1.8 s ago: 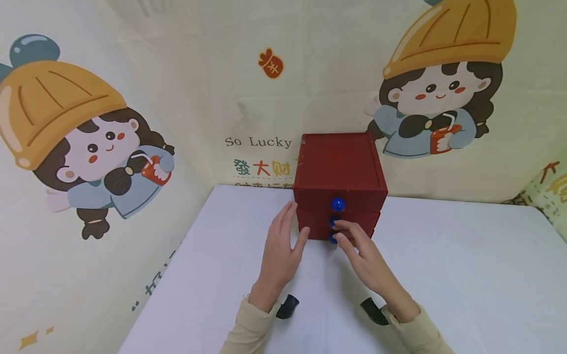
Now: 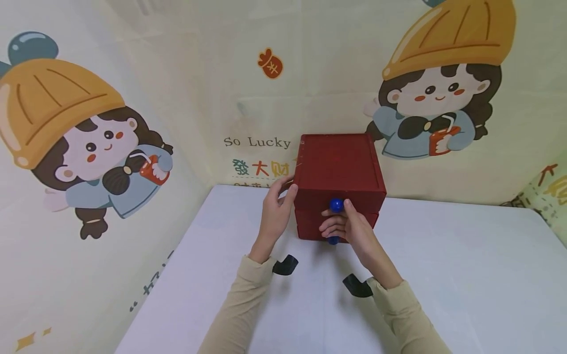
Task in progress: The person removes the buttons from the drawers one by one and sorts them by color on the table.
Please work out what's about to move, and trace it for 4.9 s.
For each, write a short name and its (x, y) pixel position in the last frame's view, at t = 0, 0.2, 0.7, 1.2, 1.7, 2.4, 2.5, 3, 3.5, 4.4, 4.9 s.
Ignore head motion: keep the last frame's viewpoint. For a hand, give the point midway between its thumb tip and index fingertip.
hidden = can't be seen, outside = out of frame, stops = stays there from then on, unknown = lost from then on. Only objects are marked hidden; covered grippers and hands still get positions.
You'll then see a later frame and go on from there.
red drawer with blue knob: (338, 201) (339, 201) (338, 201) (339, 202) (339, 205) (339, 209) (339, 210) (339, 212) (340, 215) (339, 218) (340, 220)
right hand: (334, 209) (333, 209) (330, 206) (329, 208) (329, 212) (329, 220) (329, 222) (329, 229) (330, 234) (330, 244) (331, 247)

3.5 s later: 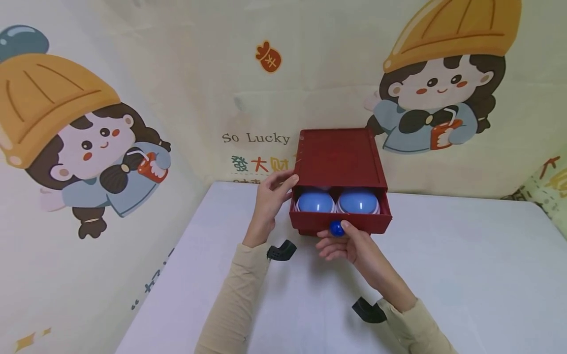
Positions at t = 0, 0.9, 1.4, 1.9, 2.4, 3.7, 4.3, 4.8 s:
red drawer with blue knob: (340, 211) (340, 215) (340, 216) (340, 218) (341, 220) (342, 225) (341, 228) (342, 230)
right hand: (331, 231) (331, 241) (332, 244) (332, 250) (332, 255) (333, 264) (333, 269) (333, 274)

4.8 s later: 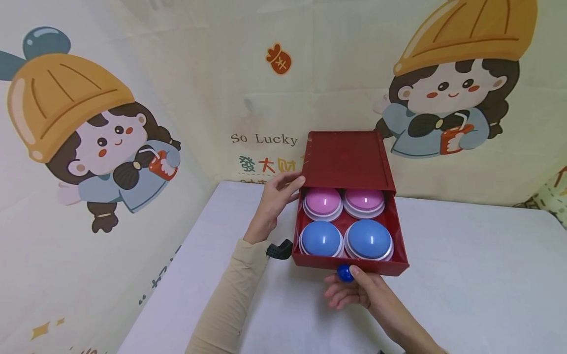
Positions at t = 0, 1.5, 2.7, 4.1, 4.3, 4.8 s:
right hand: (338, 275) (339, 285) (337, 286) (353, 290) (354, 297) (366, 298)

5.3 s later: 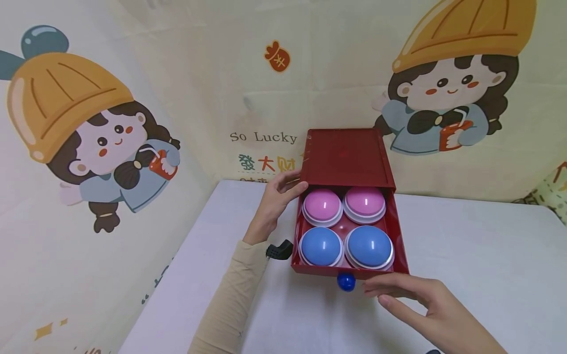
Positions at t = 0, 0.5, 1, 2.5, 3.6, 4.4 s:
right hand: (374, 295) (379, 282) (379, 260) (361, 253) stops

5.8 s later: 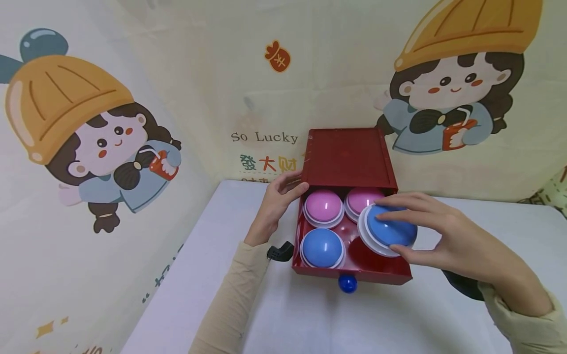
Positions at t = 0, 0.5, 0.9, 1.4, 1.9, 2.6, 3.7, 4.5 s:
blue dome button with white base: (388, 228) (398, 225) (408, 222) (415, 218) (422, 217) (429, 213) (425, 216) (418, 222)
right hand: (387, 242) (397, 239) (407, 232) (413, 228) (421, 226) (431, 219) (422, 219) (416, 223)

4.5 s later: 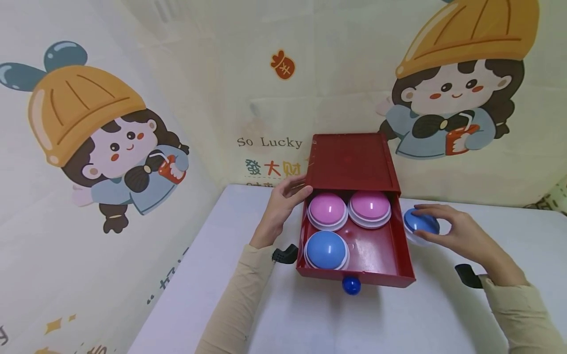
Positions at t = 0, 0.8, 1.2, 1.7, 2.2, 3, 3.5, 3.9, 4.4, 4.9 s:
blue dome button with white base: (421, 225) (415, 230) (411, 232) stops
right hand: (419, 226) (411, 228) (407, 229) (404, 228) (403, 232) (402, 224) (405, 216) (404, 210) stops

